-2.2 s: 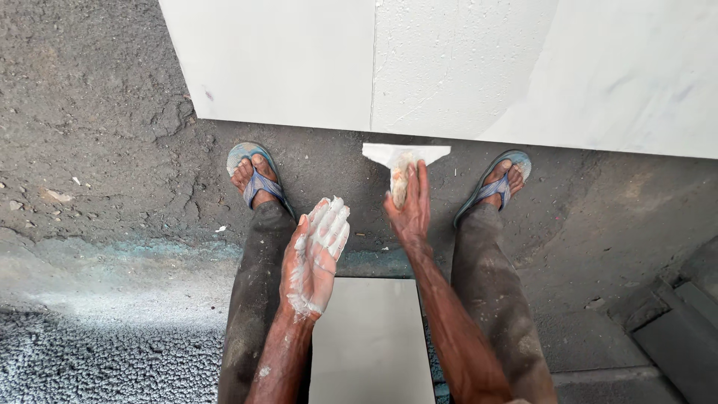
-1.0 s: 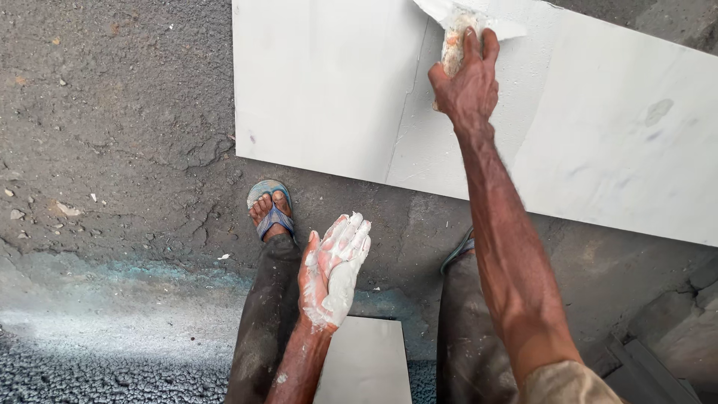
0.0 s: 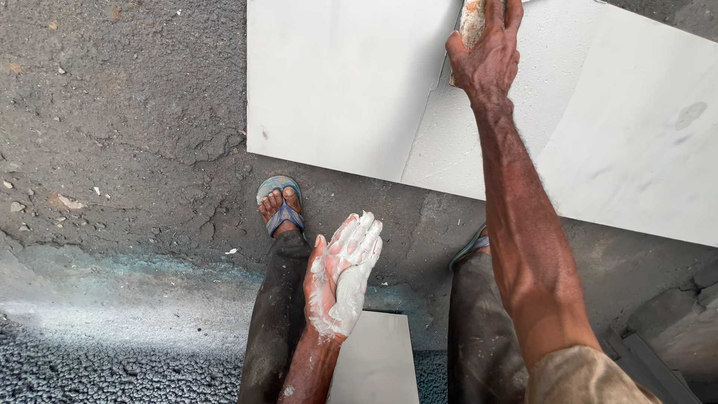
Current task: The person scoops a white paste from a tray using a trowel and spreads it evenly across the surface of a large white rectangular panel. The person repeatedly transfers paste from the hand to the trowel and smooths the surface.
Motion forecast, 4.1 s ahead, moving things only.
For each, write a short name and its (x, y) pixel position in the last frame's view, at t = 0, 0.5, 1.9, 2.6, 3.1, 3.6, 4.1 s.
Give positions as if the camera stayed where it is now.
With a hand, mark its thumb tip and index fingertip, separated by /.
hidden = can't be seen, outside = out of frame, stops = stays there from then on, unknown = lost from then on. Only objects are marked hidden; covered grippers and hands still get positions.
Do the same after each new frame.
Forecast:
paste-covered T-shaped trowel: (473, 16) (464, 54) (461, 305) (500, 95) outside (458, 21) (430, 96)
left hand: (316, 239)/(354, 219) (307, 244)/(345, 220) (304, 276)/(360, 236) (333, 242)/(384, 226) (311, 231)/(359, 213) (311, 231)/(358, 211) (293, 232)/(342, 211)
right hand: (458, 40)/outside (454, 88)/(474, 55) (460, 337)/(462, 283) (483, 137)/(512, 102) (443, 34)/outside (446, 59)/(471, 19) (420, 135)/(441, 108)

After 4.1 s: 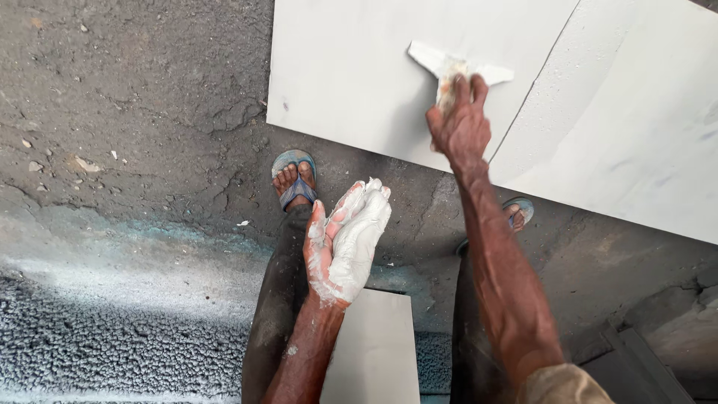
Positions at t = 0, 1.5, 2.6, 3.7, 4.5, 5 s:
paste-covered T-shaped trowel: (453, 74) (660, 88) (624, 87) (453, 299) outside outside
left hand: (315, 201)/(362, 183) (444, 240)/(444, 225) (443, 225)/(445, 214) (416, 231)/(434, 228) (360, 214)/(386, 197) (346, 212)/(373, 192)
right hand: (440, 114)/(463, 87) (631, 132)/(668, 93) (594, 123)/(634, 89) (450, 344)/(464, 299) (403, 45)/outside (426, 16)/outside

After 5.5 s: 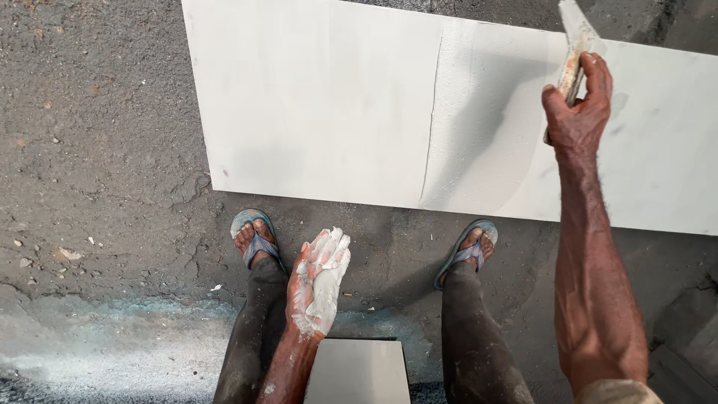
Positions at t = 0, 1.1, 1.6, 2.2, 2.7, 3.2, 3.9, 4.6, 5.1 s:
paste-covered T-shaped trowel: (577, 52) (449, 42) (425, 206) (587, 353) (504, 357) outside (449, 363) (420, 357) (551, 389)
left hand: (300, 247)/(327, 232) (288, 245)/(317, 230) (289, 252)/(316, 234) (443, 272)/(490, 266) (457, 330)/(498, 272) (564, 336)/(543, 310) (419, 285)/(475, 269) (404, 244)/(447, 242) (531, 306)/(572, 323)
right hand: (547, 93)/(580, 53) (438, 76)/(462, 39) (415, 234)/(432, 209) outside/(560, 345) outside/(510, 342) outside (493, 320)/(506, 299) (451, 277)/(468, 259) (592, 399)/(604, 353)

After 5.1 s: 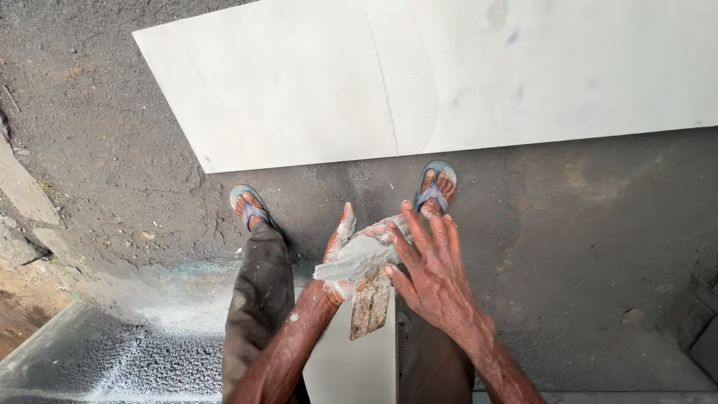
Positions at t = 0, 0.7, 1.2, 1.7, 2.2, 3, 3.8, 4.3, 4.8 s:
paste-covered T-shaped trowel: (367, 269) (325, 284) (418, 237) (445, 205) (442, 16) (433, 14) (437, 160) (372, 244) (412, 205)
left hand: (342, 206)/(397, 221) (276, 218)/(338, 204) (296, 208)/(370, 180) (357, 190)/(388, 176) (348, 207)/(370, 203) (346, 201)/(367, 197) (346, 211)/(362, 204) (350, 206)/(379, 203) (306, 198)/(341, 181)
right hand: (390, 271)/(394, 234) (320, 341)/(330, 290) (434, 291)/(432, 227) (502, 232)/(438, 218) (440, 40)/outside (426, 29)/outside (419, 187)/(436, 165) (382, 277)/(379, 239) (414, 236)/(416, 202)

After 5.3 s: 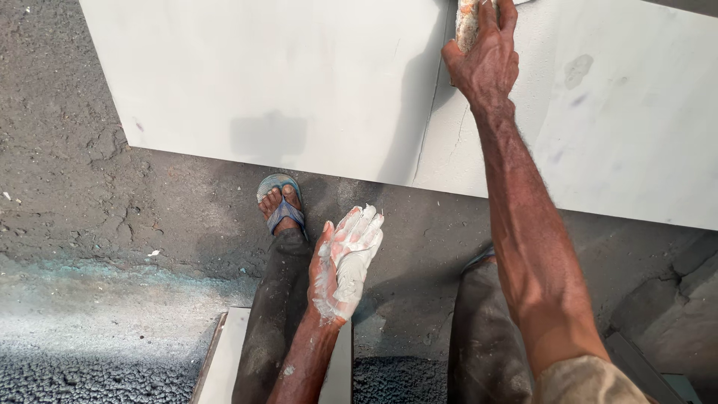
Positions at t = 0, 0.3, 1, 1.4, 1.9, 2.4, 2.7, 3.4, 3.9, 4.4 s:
paste-covered T-shaped trowel: (471, 15) (466, 16) (460, 41) (429, 197) (536, 332) (436, 315) (514, 290) (606, 253) (598, 34) (581, 37)
left hand: (324, 226)/(359, 210) (321, 221)/(356, 205) (315, 226)/(351, 209) (310, 235)/(343, 216) (412, 264)/(453, 265) (370, 268)/(415, 236) (409, 268)/(448, 244) (442, 251)/(433, 232) (426, 239)/(422, 229) (422, 234)/(419, 224)
right hand: (456, 48)/(486, 4) (455, 49)/outside (449, 73)/(470, 34) (419, 230)/(433, 204) (580, 388)/(520, 335) (451, 369)/(446, 321) (522, 339)/(507, 285) (632, 300)/(577, 260) (575, 83)/(613, 37) (558, 72)/(601, 31)

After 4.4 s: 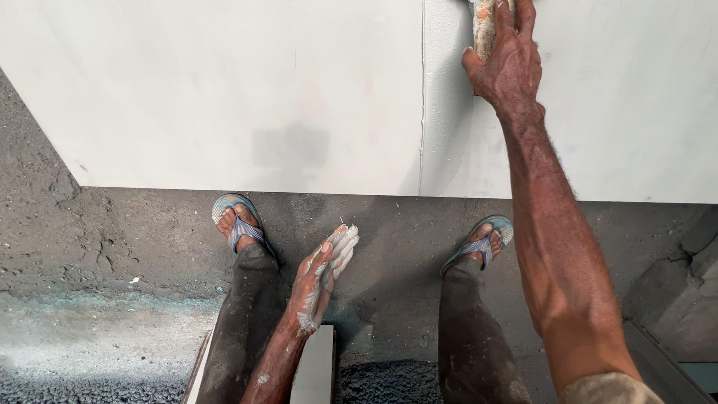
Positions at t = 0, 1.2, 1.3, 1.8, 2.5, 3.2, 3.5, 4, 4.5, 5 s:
paste-covered T-shaped trowel: (486, 17) (447, 235) (427, 259) (377, 325) (517, 267) (560, 33) (552, 36) (547, 136) (465, 217) (342, 321)
left hand: (323, 247)/(340, 234) (337, 262)/(355, 251) (337, 259)/(360, 253) (285, 267)/(333, 238) (371, 277)/(381, 260) (351, 251)/(364, 239) (349, 250)/(362, 238) (360, 259)/(371, 244) (355, 265)/(366, 251) (304, 262)/(339, 241)
right hand: (471, 57)/(505, 7) (439, 271)/(457, 237) (424, 305)/(437, 265) (385, 363)/(381, 313) (548, 320)/(495, 278) (545, 67)/(577, 9) (538, 61)/(568, 7) (519, 174)/(549, 141) (444, 240)/(471, 217) (343, 372)/(347, 324)

